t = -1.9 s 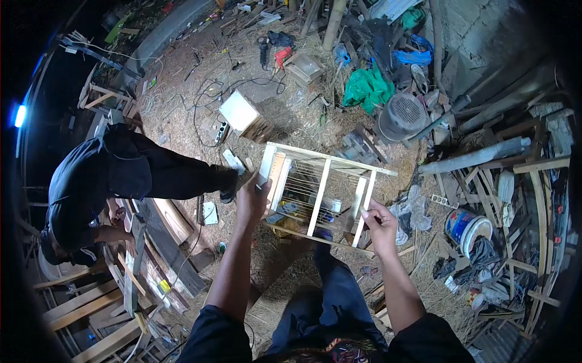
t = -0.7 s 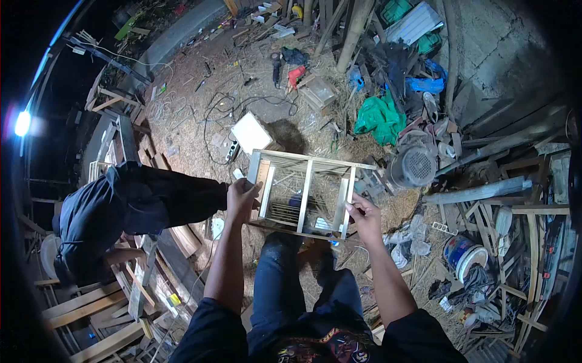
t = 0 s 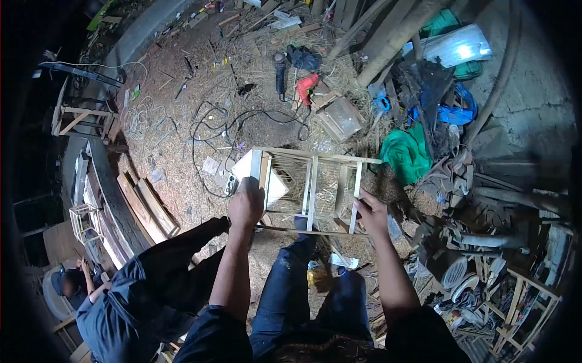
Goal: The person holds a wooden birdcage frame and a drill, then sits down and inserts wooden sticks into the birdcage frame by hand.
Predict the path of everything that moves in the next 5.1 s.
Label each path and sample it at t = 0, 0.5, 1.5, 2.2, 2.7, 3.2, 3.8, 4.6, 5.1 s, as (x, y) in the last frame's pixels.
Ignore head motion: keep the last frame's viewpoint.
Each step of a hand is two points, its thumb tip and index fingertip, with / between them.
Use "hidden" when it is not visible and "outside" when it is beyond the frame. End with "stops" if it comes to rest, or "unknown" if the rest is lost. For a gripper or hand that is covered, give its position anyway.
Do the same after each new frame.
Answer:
wooden birdcage frame: (309, 193) (267, 143) (255, 113) (244, 103) (219, 104) (209, 117) (230, 135) (302, 230) (311, 244)
red electric drill: (306, 86) (306, 86) (308, 85) (300, 82) (277, 82) (307, 60) (340, 87) (377, 122) (373, 145)
left hand: (261, 190)/(252, 186) (223, 153)/(219, 148) (213, 130)/(202, 129) (205, 124)/(199, 122) (176, 144)/(170, 142) (146, 167)/(144, 158) (133, 214)/(131, 200) (261, 250)/(253, 239) (284, 262)/(278, 256)
right hand: (355, 202)/(358, 188) (310, 130)/(311, 123) (302, 99)/(306, 100) (293, 88)/(295, 93) (273, 102)/(274, 106) (302, 83)/(299, 88) (306, 24)/(296, 33) (373, 155)/(371, 152) (370, 179)/(369, 176)

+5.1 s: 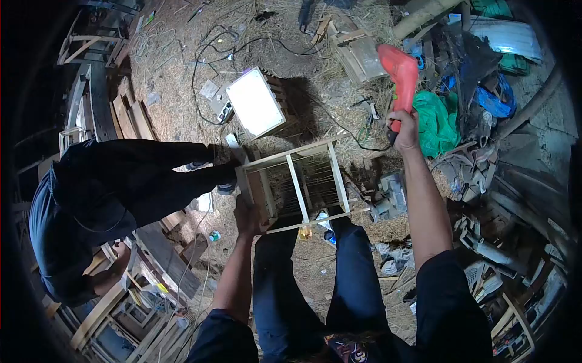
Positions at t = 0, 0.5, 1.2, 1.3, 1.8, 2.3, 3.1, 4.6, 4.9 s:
wooden birdcage frame: (296, 188) (304, 168) stops
red electric drill: (403, 73) (369, 68) (343, 51) (337, 49) (307, 51) (301, 44) hidden hidden hidden
white power strip with black plugs: (225, 113) (225, 113) (225, 113) (225, 113) (222, 105) (220, 97) (198, 102) (186, 68) (194, 89)
left hand: (254, 203)/(248, 193) (276, 181)/(271, 175) (247, 158)/(244, 156) (236, 141)/(231, 141) (236, 106)/(229, 102) (225, 100)/(217, 101) (205, 100)/(199, 108) (191, 72)/(183, 77) (195, 94)/(186, 88)
right hand: (392, 111)/(391, 108) (361, 107)/(361, 102) (336, 86)/(337, 77) (332, 82)/(332, 74) (306, 82)/(306, 75) (300, 73)/(300, 67) outside unknown

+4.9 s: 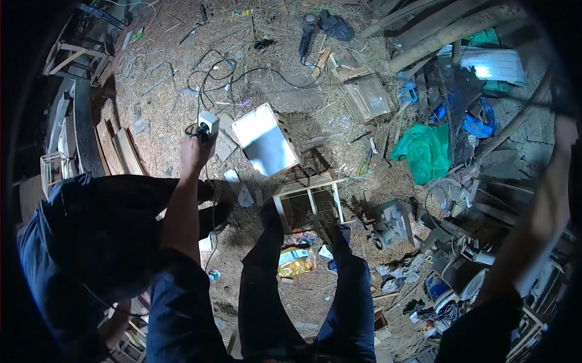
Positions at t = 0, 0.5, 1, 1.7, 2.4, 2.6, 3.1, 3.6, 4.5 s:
wooden birdcage frame: (309, 204) (309, 204) (309, 204) (309, 204) (309, 204) (312, 200) (314, 213) (317, 284) (358, 323)
red electric drill: hidden hidden outside (418, 362) (401, 334) (393, 328) (391, 335) (393, 349) outside
white power strip with black plugs: (206, 127) (254, 221) (279, 275) (309, 271) (308, 260) stops
left hand: (214, 135)/(202, 127) (257, 240)/(255, 232) (272, 285)/(275, 274) (309, 279)/(311, 272) (322, 247)/(318, 241) (310, 228)/(305, 223) (304, 228)/(300, 224) (315, 302)/(311, 300) (357, 337)/(350, 336)

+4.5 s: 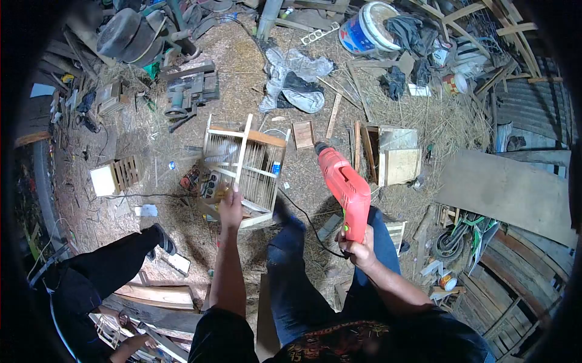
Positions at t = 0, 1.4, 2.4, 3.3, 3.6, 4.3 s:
wooden birdcage frame: (244, 172) (297, 155) (311, 135) (322, 131) (334, 129) (363, 140)
red electric drill: (348, 188) (412, 168) (403, 139) (399, 147) (408, 158) (443, 177)
left hand: (236, 188)/(240, 196) (299, 173)/(294, 178) (310, 152)/(304, 159) (330, 137)/(319, 143) (339, 134)/(327, 139) (376, 156)/(364, 155)
right hand: (345, 248)/(343, 234) (408, 214)/(408, 206) (409, 161)/(399, 156) (406, 162)/(392, 159) (414, 175)/(402, 170) (442, 195)/(431, 185)

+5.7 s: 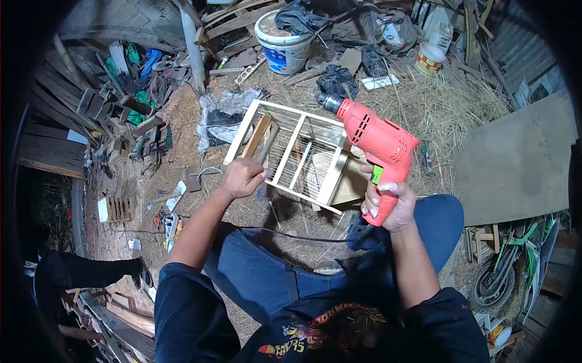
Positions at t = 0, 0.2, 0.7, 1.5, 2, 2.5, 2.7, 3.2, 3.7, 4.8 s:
wooden birdcage frame: (291, 154) (290, 157) (288, 157) (283, 162) (274, 167) (277, 174) (277, 174) (268, 170) stops
red electric drill: (380, 142) (374, 144) (373, 145) (368, 153) (342, 175) (331, 175) (326, 175) (328, 179) (325, 176) (317, 174)
left hand: (265, 174)/(256, 176) (264, 173)/(267, 165) (271, 175)/(272, 165) (258, 147)/(252, 139) (255, 143)/(256, 134) (262, 148)/(268, 140) (264, 149)/(269, 140) (262, 151)/(265, 140) stops
right hand: (390, 186)/(362, 169) (385, 182)/(359, 169) (383, 183)/(358, 169) (375, 187)/(359, 174) (341, 214)/(335, 193) (329, 212)/(323, 194) (326, 213)/(318, 196) (326, 215)/(320, 196) (323, 210)/(314, 195) (313, 206)/(305, 191)

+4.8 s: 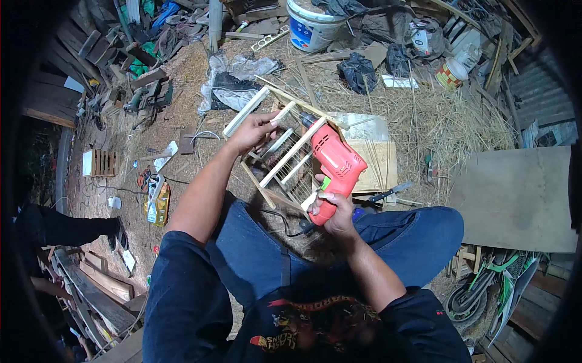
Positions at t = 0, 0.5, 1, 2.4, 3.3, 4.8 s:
wooden birdcage frame: (284, 148) (282, 146) (258, 98) (330, 101) (330, 121) (326, 129)
red electric drill: (336, 161) (340, 165) (383, 200) (416, 206) (411, 210) (405, 214)
left hand: (276, 124)/(282, 114) (276, 117)/(280, 118) (263, 84)/(263, 80) (348, 122)/(349, 116) (350, 165)/(353, 161) (280, 93)/(287, 92)
right hand: (327, 194)/(318, 176) (331, 200)/(321, 184) (368, 234)/(361, 213) (397, 241)/(393, 216) (406, 244)/(398, 234) (402, 250)/(396, 241)

